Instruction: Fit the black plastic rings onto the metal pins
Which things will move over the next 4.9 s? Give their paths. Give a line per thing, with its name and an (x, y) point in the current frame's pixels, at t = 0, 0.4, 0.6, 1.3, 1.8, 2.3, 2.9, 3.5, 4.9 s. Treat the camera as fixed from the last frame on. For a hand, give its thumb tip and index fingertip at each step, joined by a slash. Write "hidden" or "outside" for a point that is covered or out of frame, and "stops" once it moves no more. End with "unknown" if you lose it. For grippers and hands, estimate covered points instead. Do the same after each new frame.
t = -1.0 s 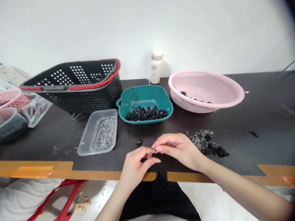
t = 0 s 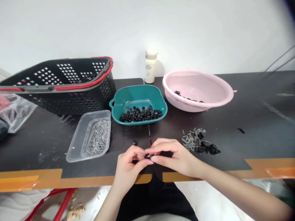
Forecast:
small black plastic wheel: (147, 157) (147, 156) (146, 154) (148, 155) (142, 157) (145, 160) (144, 162) (145, 162) hidden
black plastic ring: hidden hidden hidden (199, 138) (154, 158) (148, 160) (147, 162) (147, 162) (148, 167)
left hand: (150, 159)/(146, 156) (148, 157)/(150, 154) (148, 156)/(151, 153) (149, 158)/(148, 154) (145, 158)/(142, 152) (150, 163)/(144, 163) (152, 166)/(143, 166) (153, 167)/(142, 168) (154, 169)/(153, 161)
right hand: (154, 161)/(146, 156) (202, 137)/(199, 134) (201, 135)/(200, 136) (197, 143)/(198, 140) (155, 168)/(154, 157) (149, 170)/(144, 157) (148, 170)/(146, 161) (148, 170)/(145, 162) (148, 169)/(150, 174)

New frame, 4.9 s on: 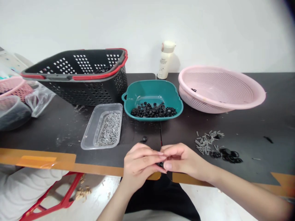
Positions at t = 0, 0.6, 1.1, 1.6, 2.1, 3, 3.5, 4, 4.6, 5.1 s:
black plastic ring: (161, 165) (160, 163) (160, 161) (160, 159) (161, 158) (160, 163) (152, 155) (147, 149) stops
left hand: (167, 168)/(167, 160) (168, 168)/(167, 157) (167, 164)/(166, 155) (166, 161)/(163, 154) (167, 160)/(163, 154) (172, 170)/(164, 159) (149, 163)/(152, 159) (146, 152)/(145, 147) (152, 106)/(150, 104) (153, 97)/(153, 96)
right hand: (161, 167)/(162, 171) (161, 165)/(162, 173) (161, 165)/(161, 169) (163, 164)/(162, 164) (164, 161)/(164, 163) (160, 165)/(165, 175) (248, 151)/(247, 148) (250, 150)/(250, 154) (174, 143)/(170, 143) (172, 140)/(168, 136)

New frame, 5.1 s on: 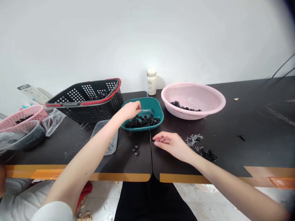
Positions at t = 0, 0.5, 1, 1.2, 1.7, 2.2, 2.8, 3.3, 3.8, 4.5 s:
black plastic ring: hidden hidden hidden hidden (199, 136) (182, 143) (149, 153) (149, 152) (150, 152) (148, 153)
left hand: (141, 112)/(141, 111) (149, 152)/(152, 146) (150, 154)/(152, 153) (150, 156)/(153, 154) (146, 154)/(152, 151) (149, 157)/(148, 147) (146, 155)/(147, 152) (146, 156)/(148, 151) (147, 155)/(149, 151) (147, 156)/(146, 151)
right hand: (155, 144)/(153, 141) (155, 149)/(159, 148) (156, 153)/(161, 157) (157, 153)/(158, 158) (199, 137)/(197, 134) (181, 147)/(183, 145) (148, 160)/(148, 154) (148, 158)/(147, 152) (149, 158)/(148, 151) (150, 155)/(146, 152)

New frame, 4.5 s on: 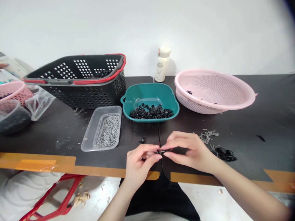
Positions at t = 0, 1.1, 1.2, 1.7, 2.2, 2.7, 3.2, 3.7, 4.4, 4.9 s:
black plastic ring: hidden hidden hidden hidden hidden hidden hidden (184, 154) (162, 151) (159, 153)
left hand: (160, 154)/(158, 148) (158, 154)/(159, 152) (156, 152)/(157, 149) (157, 151)/(162, 148) (160, 154)/(160, 150) (159, 152)/(158, 145) (158, 151)/(157, 142) (161, 156)/(164, 152) (158, 154)/(158, 150) (160, 157)/(155, 155)
right hand: (166, 154)/(161, 150) (164, 154)/(159, 152) (164, 153)/(159, 148) (229, 135)/(227, 135) (213, 132)/(210, 131) (197, 107)/(193, 105) (218, 157)/(215, 153) (184, 163)/(176, 156) (163, 158)/(160, 148) (161, 159)/(158, 152)

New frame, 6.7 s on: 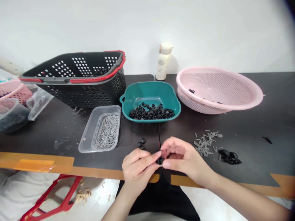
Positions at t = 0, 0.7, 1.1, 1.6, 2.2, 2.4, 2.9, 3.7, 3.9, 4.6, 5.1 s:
black plastic ring: (160, 161) (163, 165) (162, 162) (142, 171) (136, 155) stops
round black plastic piece: hidden hidden hidden hidden hidden hidden hidden (162, 145) (163, 145) (164, 156) (169, 163)
left hand: (159, 158)/(162, 153) (168, 167)/(169, 157) (165, 163)/(170, 155) (145, 171)/(149, 164) (136, 160)/(136, 148) (137, 143)/(139, 134) (143, 108)/(142, 106) (157, 148)/(159, 148) (159, 150)/(159, 150) (168, 164)/(169, 153) (159, 169)/(159, 156)
right hand: (160, 165)/(160, 154) (164, 173)/(167, 173) (161, 168)/(162, 166) (158, 158)/(158, 164) (158, 152)/(156, 157) (158, 154)/(155, 159) (158, 156)/(157, 162) (166, 150)/(161, 141) (167, 152)/(162, 143) (168, 162)/(163, 164) (168, 171)/(161, 165)

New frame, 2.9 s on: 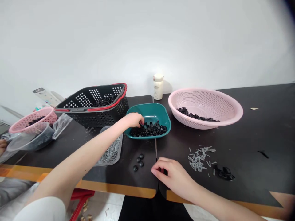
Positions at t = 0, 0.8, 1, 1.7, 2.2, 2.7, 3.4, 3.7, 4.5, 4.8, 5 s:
round black plastic piece: hidden (155, 159) (156, 159) (156, 169) (160, 175) (163, 180) (164, 184) (165, 181) hidden hidden hidden
left hand: (143, 126)/(142, 124) (150, 161)/(151, 161) (151, 162)/(151, 162) (157, 174)/(158, 165) (149, 178)/(149, 167) (144, 181)/(147, 173) (147, 187)/(150, 178) (154, 192)/(158, 176) (133, 173)/(135, 167) (134, 174)/(136, 168) (131, 156)/(133, 150)
right hand: (154, 170)/(153, 176) (156, 162)/(154, 155) (157, 164)/(154, 156) (156, 172)/(155, 175) (157, 180)/(151, 175) (162, 180)/(156, 176) (162, 187)/(157, 180) (163, 183)/(158, 177) (148, 166)/(148, 164) (145, 162)/(145, 157) (157, 161)/(154, 159)

